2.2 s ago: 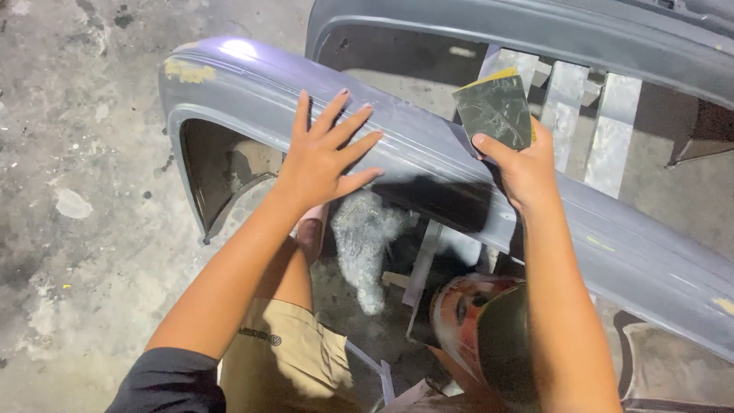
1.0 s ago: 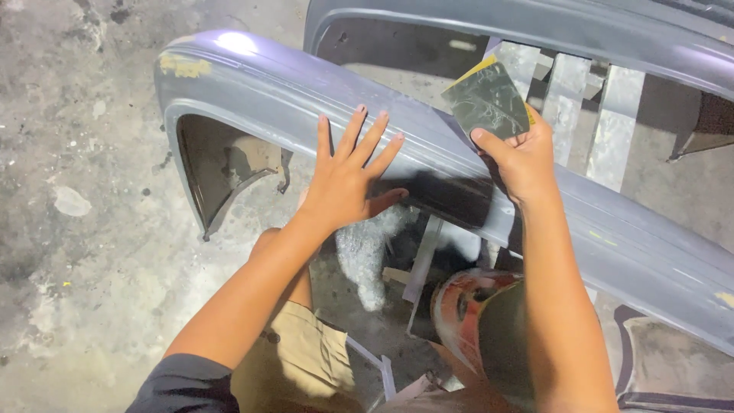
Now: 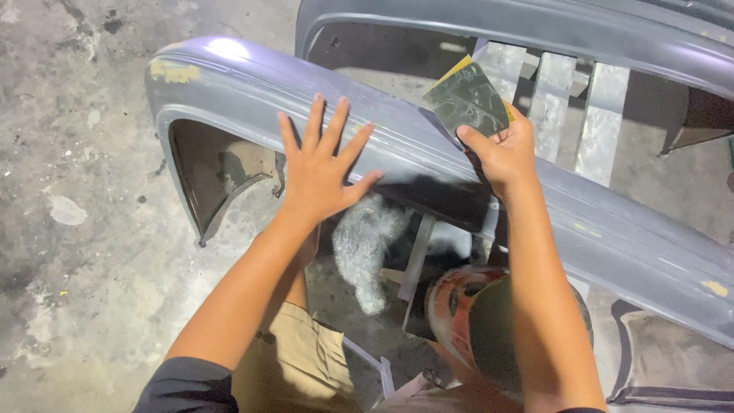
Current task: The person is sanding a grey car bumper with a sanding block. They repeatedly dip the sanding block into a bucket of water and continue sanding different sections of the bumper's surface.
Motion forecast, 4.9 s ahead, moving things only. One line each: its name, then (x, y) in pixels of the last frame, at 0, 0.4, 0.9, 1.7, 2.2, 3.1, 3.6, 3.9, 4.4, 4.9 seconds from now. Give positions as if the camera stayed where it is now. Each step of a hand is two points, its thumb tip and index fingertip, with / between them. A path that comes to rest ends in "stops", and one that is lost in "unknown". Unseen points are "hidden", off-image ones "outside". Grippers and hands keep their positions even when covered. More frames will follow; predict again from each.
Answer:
left hand: (384, 169)/(374, 125) (382, 170)/(376, 133) (392, 185)/(379, 130) (386, 166)/(354, 106) (387, 173)/(378, 123) (382, 164)/(370, 124) (388, 162)/(375, 126) (382, 156)/(370, 128) (375, 147)/(370, 126) (360, 145)/(365, 131)

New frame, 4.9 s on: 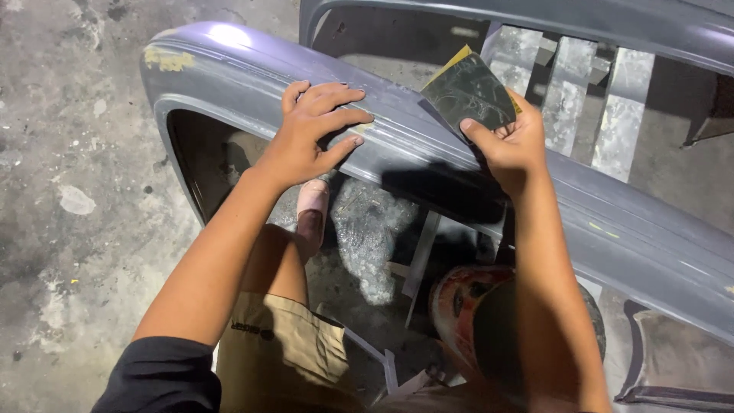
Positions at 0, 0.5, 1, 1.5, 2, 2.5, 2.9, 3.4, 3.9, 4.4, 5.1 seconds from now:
dark sandpaper with yellow sanding block: (469, 94) (457, 104) (417, 126) (375, 140) (383, 138) (388, 136) (404, 135) (411, 132) (440, 145) (475, 104) (436, 157)
left hand: (361, 138)/(367, 123) (361, 137)/(365, 122) (376, 113)/(380, 116) (346, 91)/(340, 74) (344, 87)/(338, 74) (334, 77)/(338, 77) (335, 77)/(337, 76) (332, 73)/(335, 81) (342, 83)/(338, 76) (380, 125)/(334, 80) (348, 100)/(345, 70)
right hand: (462, 119)/(475, 102) (460, 128)/(468, 122) (415, 135)/(414, 131) (408, 149)/(374, 117) (409, 144)/(372, 119) (428, 147)/(373, 121) (406, 145)/(384, 122) (416, 142)/(393, 127) (457, 155)/(424, 139) (470, 122)/(458, 126) (459, 168)/(427, 138)

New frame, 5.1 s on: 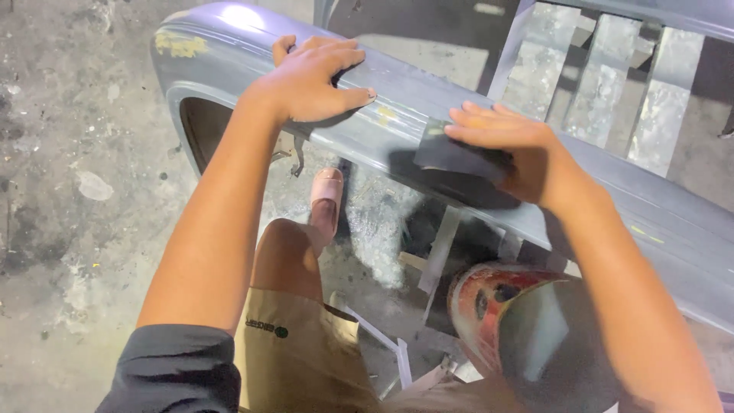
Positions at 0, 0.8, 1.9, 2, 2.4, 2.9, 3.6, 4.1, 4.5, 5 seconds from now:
dark sandpaper with yellow sanding block: (461, 153) (391, 123) (470, 150) (469, 151) (466, 152) (460, 155) stops
left hand: (369, 91)/(365, 58) (357, 69)/(363, 57) (400, 119)/(361, 62) (398, 115)/(362, 58) (390, 102)/(365, 57) (384, 104)/(365, 57) (386, 106)/(363, 64) (397, 111)/(364, 60) (384, 104)/(364, 61) (382, 99)/(364, 62)
right hand: (485, 164)/(453, 133) (440, 139)/(372, 107) (487, 173)/(460, 137) (478, 175)/(459, 135) (486, 173)/(453, 134) (482, 177)/(445, 134) stops

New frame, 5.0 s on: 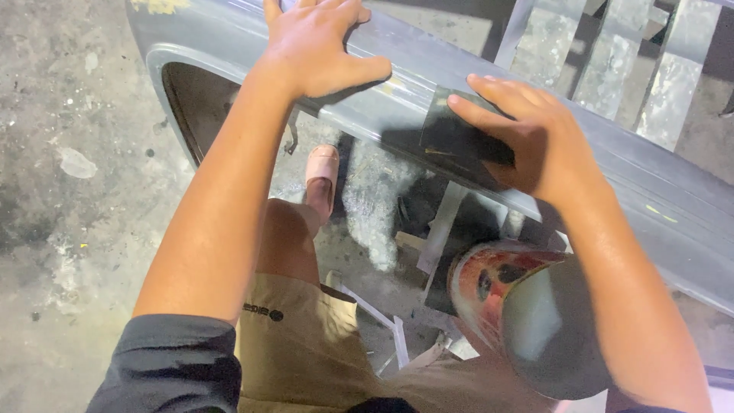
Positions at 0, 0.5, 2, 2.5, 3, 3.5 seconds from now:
dark sandpaper with yellow sanding block: (467, 128) (454, 129) (464, 118) (459, 125) (430, 116) (416, 100)
left hand: (385, 65)/(365, 23) (363, 34)/(373, 17) (365, 20)/(353, 36) (358, 15)/(343, 43) stops
right hand: (491, 153)/(454, 104) (476, 152)/(438, 102) (483, 150)/(444, 88) (479, 164)/(444, 87) (423, 144)/(428, 71) (403, 133)/(422, 58)

